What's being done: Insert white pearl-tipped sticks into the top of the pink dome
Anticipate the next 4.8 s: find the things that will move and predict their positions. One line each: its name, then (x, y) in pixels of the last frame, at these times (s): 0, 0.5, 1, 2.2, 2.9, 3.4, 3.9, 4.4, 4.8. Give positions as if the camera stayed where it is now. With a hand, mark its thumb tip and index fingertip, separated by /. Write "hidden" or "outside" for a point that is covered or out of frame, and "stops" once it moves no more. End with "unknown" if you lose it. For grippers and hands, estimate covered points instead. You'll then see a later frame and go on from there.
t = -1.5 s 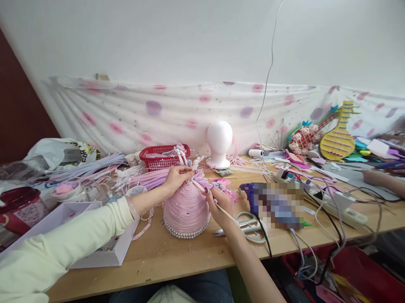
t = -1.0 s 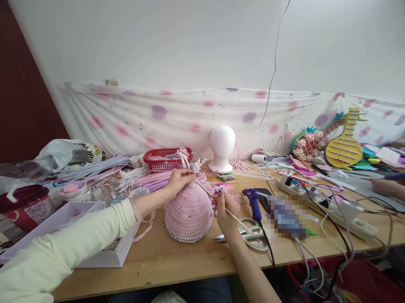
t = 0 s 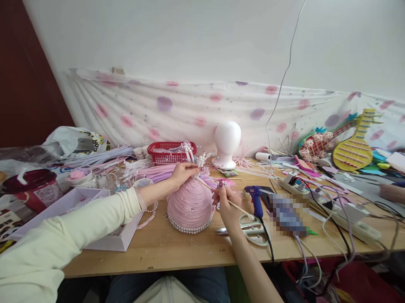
thin wooden stick: (225, 199) (237, 192) (236, 192) (235, 180) (238, 181) stops
right hand: (219, 185)/(213, 197) (221, 183)/(218, 187) (223, 183)/(220, 191) (223, 174)/(221, 186) (225, 173)/(221, 187) stops

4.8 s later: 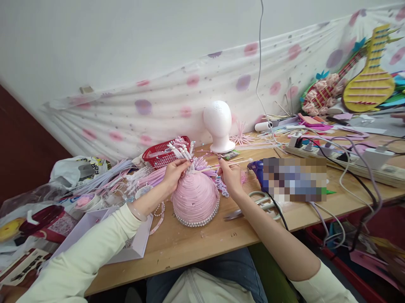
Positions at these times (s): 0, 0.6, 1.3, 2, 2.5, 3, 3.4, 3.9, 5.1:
thin wooden stick: (234, 163) (235, 164) (230, 168) (216, 191) (219, 197) (214, 192) (215, 191) (216, 192) (220, 187)
white pearl-tipped stick: (191, 150) (191, 153) (195, 154) (217, 146) (209, 147) (203, 148) (198, 149) hidden (200, 150)
left hand: (193, 164)/(190, 163) (192, 167)/(190, 162) (185, 187)/(188, 179) (210, 149)/(218, 151) (215, 171)/(227, 172) (200, 158)/(205, 160) (194, 155)/(198, 158) (200, 157)/(204, 161) (190, 166)/(192, 168)
right hand: (220, 158)/(220, 174) (220, 156)/(220, 173) (213, 162)/(219, 175) (206, 178)/(211, 188) (206, 180)/(209, 188) (206, 180)/(210, 189) (206, 180)/(213, 190) (206, 180)/(211, 189) (208, 175)/(204, 178)

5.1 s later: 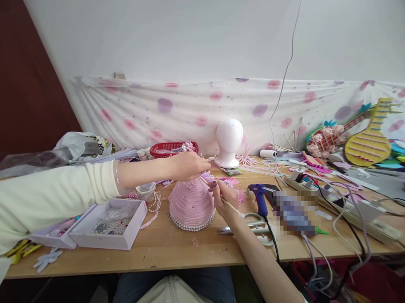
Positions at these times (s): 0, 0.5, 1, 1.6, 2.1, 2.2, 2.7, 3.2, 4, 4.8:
thin wooden stick: (223, 199) (223, 199) (223, 199) (222, 199) (225, 198) (229, 199) (230, 196) (230, 195) (226, 197) (237, 191)
white pearl-tipped stick: (210, 159) (205, 161) (201, 163) (202, 160) (203, 158) (204, 158) (204, 161) (205, 163) (210, 164) (203, 158)
left hand: (200, 171)/(200, 174) (198, 162)/(200, 168) (194, 168)/(196, 174) (195, 153)/(200, 154) (198, 152)/(203, 154) (199, 152)/(205, 152) (190, 175)/(200, 168) (197, 181)/(209, 176) (198, 178)/(207, 170) (194, 174)/(201, 168)
right hand: (215, 185)/(208, 186) (216, 184)/(210, 191) (215, 185)/(211, 195) (214, 184)/(211, 194) (220, 183)/(210, 189) (221, 182)/(211, 189) (222, 180)/(213, 190) (222, 180)/(215, 192) (220, 181)/(213, 192) (229, 174)/(219, 185)

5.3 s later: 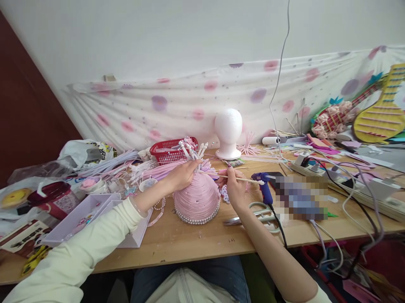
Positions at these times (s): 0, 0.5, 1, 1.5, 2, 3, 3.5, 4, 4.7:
thin wooden stick: (239, 178) (238, 181) (240, 178) (238, 180) (234, 180) (231, 184) (232, 186) (228, 186) (232, 184)
right hand: (228, 164)/(220, 176) (224, 166)/(218, 181) (229, 163)/(222, 177) (226, 166)/(221, 182) (221, 166)/(219, 182) (219, 170)/(217, 186) (223, 171)/(218, 185) (216, 173)/(217, 187) (220, 169)/(218, 185)

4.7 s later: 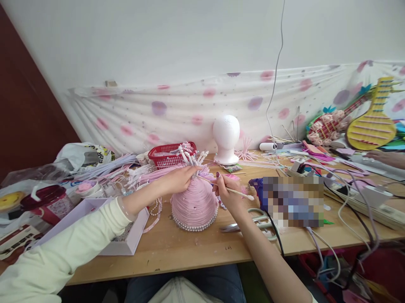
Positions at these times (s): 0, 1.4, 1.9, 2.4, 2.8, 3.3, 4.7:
thin wooden stick: (229, 189) (236, 188) (230, 189) (252, 192) (249, 186) (254, 189) (225, 158)
right hand: (217, 175)/(215, 191) (225, 171)/(219, 188) (218, 174)/(217, 190) (245, 174)/(228, 182) (254, 172)/(239, 182) (261, 174)/(245, 189) (209, 163)/(210, 162)

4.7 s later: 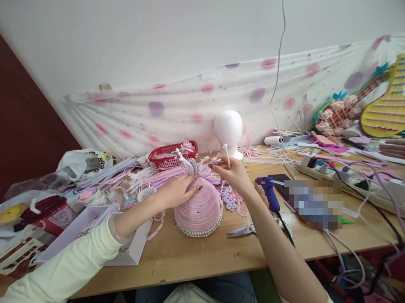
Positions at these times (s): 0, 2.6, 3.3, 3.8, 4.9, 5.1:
thin wooden stick: (228, 158) (254, 181) (225, 174) (232, 157) (232, 159) (233, 160)
left hand: (199, 186)/(199, 177) (182, 226)/(162, 242) (159, 204)/(162, 205) (182, 191)/(188, 187) (207, 161)/(217, 166) (206, 160)/(212, 167)
right hand: (210, 165)/(211, 162) (258, 151)/(241, 170) (220, 180)/(223, 183) (216, 163)/(220, 167) (218, 158)/(217, 166) (219, 159)/(218, 166)

